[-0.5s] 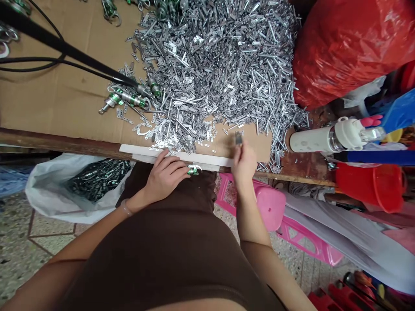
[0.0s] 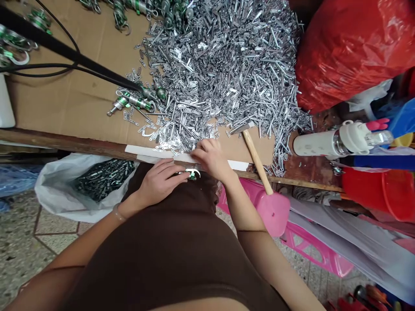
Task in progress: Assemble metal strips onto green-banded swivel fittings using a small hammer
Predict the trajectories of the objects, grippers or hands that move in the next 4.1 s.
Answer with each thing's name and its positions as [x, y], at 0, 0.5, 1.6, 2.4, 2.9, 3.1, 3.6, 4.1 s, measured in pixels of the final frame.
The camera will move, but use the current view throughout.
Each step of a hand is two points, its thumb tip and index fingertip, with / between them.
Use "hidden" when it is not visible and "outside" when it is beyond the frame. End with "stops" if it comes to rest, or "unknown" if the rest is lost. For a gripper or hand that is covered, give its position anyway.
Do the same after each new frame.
small metal strip: hidden [205, 152] [193, 171] hidden hidden hidden hidden hidden
left hand: [185, 178]/[189, 176] [184, 177]/[189, 175] [191, 174]/[190, 175] [190, 173]/[194, 167] [190, 173]/[188, 172] stops
right hand: [192, 156]/[190, 158] [210, 147]/[208, 148] [198, 174]/[195, 172] [201, 146]/[200, 147] [196, 166]/[194, 169] [194, 168]/[197, 168] [205, 160]/[203, 160] [194, 172]/[192, 169]

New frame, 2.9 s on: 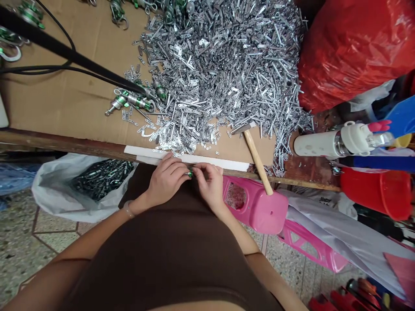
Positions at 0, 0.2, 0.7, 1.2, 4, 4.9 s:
right hand: [196, 167]/[193, 170] [194, 168]/[197, 168] [205, 160]/[203, 161] [194, 173]/[192, 170] unknown

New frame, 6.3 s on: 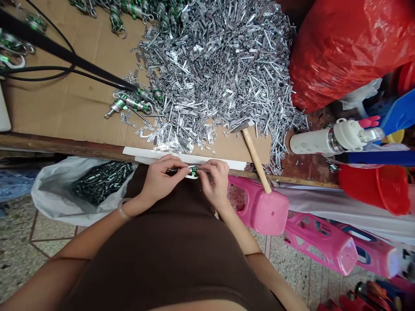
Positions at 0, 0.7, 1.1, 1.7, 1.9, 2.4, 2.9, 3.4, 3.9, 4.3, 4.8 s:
small wooden-handled hammer: [255, 157] [255, 157] [255, 157] [255, 157] [255, 157] [255, 157] [234, 180] [248, 169] [257, 162] stops
green-banded swivel fitting: [136, 104] [136, 104] [136, 104] [136, 104] [136, 104] [136, 104] [136, 104] [136, 104] [136, 104] [138, 103] [148, 117]
left hand: [187, 168]/[187, 168] [185, 174]/[193, 170] [187, 173]/[192, 168] [187, 173]/[188, 173] [188, 174]/[188, 173] [188, 174]/[188, 172] [188, 173]/[188, 173] [188, 173]/[187, 173] [119, 169]/[114, 168] [144, 98]/[137, 88] [154, 134]/[153, 124]
right hand: [199, 170]/[197, 170] [196, 168]/[194, 169] [213, 144]/[211, 146] [199, 167]/[191, 167] [196, 167]/[190, 165] [196, 167]/[197, 166] [223, 168]/[218, 163] unknown

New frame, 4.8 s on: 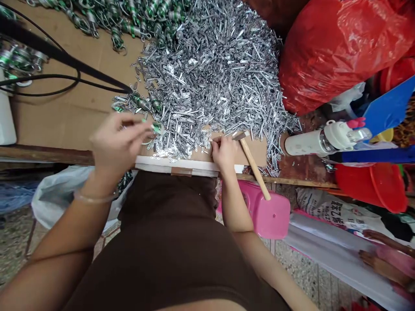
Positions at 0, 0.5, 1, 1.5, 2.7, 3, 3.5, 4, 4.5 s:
green-banded swivel fitting: [148, 127] [186, 175] [185, 176] [184, 180] [190, 178] stops
left hand: [153, 142]/[153, 133] [182, 177]/[190, 173] [184, 174]/[185, 176] [186, 177]/[187, 179] [185, 178]/[191, 174] [185, 178]/[192, 174] [185, 178]/[192, 173] [186, 178]/[191, 173] [185, 178]/[186, 177]
right hand: [215, 142]/[214, 144] [195, 183]/[190, 183] [197, 176]/[195, 174] [196, 178]/[191, 177] [202, 150]/[202, 152] [217, 152]/[216, 153] [198, 164]/[207, 144] [214, 152]/[214, 144] [210, 147]/[208, 148]

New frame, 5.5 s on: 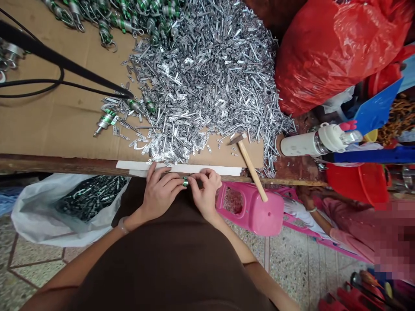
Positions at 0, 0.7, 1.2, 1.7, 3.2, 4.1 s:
small wooden-handled hammer: [251, 168] [252, 167] [221, 187] [243, 172] [252, 161] [252, 161]
green-banded swivel fitting: [184, 181] [187, 181] [186, 182] [187, 181] [182, 183] [174, 179]
right hand: [190, 176]/[191, 178] [232, 149]/[241, 145] [207, 185]/[201, 179] [239, 151]/[243, 141] [195, 182]/[191, 180] [171, 167]/[171, 168]

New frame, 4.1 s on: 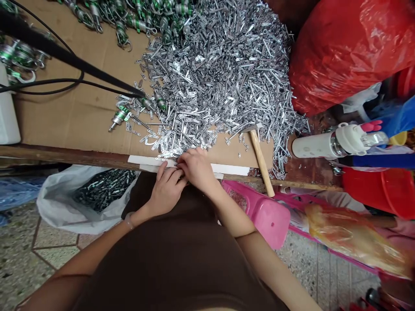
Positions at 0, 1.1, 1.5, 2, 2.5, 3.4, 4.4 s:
small wooden-handled hammer: [261, 161] [260, 160] [246, 171] [225, 195] [249, 168] stops
green-banded swivel fitting: [182, 175] [190, 178] [191, 178] [191, 178] [179, 185] [189, 178] [193, 178]
left hand: [184, 180]/[189, 180] [187, 180]/[189, 181] [187, 180]/[188, 180] [186, 180]/[188, 180] [174, 190]/[181, 189] [187, 177]/[189, 175] [188, 179]/[195, 174]
right hand: [179, 163]/[179, 164] [249, 144]/[254, 143] [236, 170]/[233, 164] [210, 187]/[207, 177] unknown

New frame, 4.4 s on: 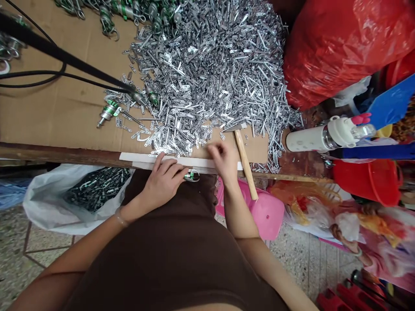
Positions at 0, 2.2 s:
small wooden-handled hammer: [245, 162] [236, 165]
left hand: [183, 175]/[190, 170] [183, 177]/[183, 176]
right hand: [208, 145]/[205, 146] [232, 155]/[233, 148]

